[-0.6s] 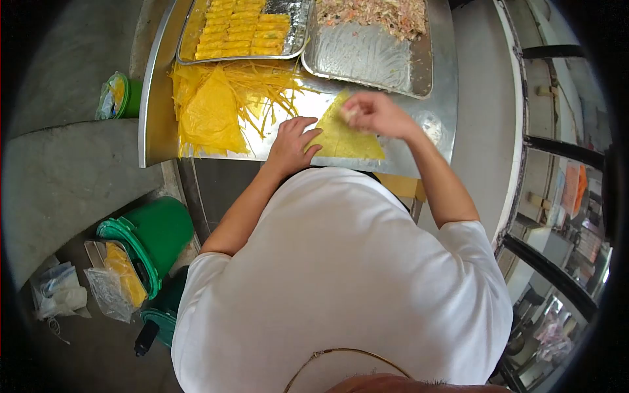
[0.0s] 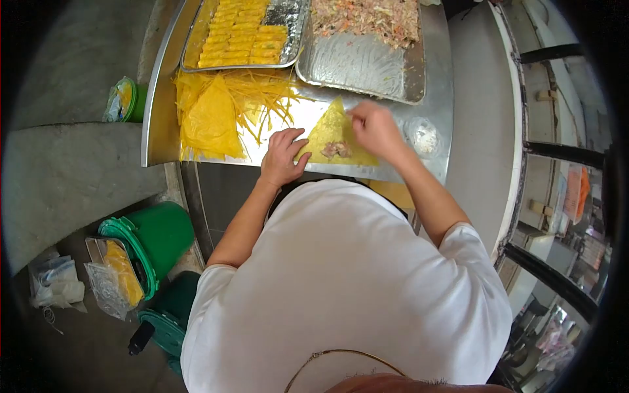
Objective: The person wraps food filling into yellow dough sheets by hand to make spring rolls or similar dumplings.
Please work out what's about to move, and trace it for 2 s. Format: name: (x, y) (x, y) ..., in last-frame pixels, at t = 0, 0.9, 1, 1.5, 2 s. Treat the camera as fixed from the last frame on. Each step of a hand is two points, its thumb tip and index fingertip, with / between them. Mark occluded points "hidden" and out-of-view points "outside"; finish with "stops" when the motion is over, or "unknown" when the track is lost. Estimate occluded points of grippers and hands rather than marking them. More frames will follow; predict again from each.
small clump of meat and vegetable filling: hidden hidden hidden (315, 6) (321, 67)
right hand: (355, 121)/(350, 116) (349, 33)/(352, 31) (346, 41)/(349, 38) (314, 5)/(320, 2) (331, 73)/(335, 68)

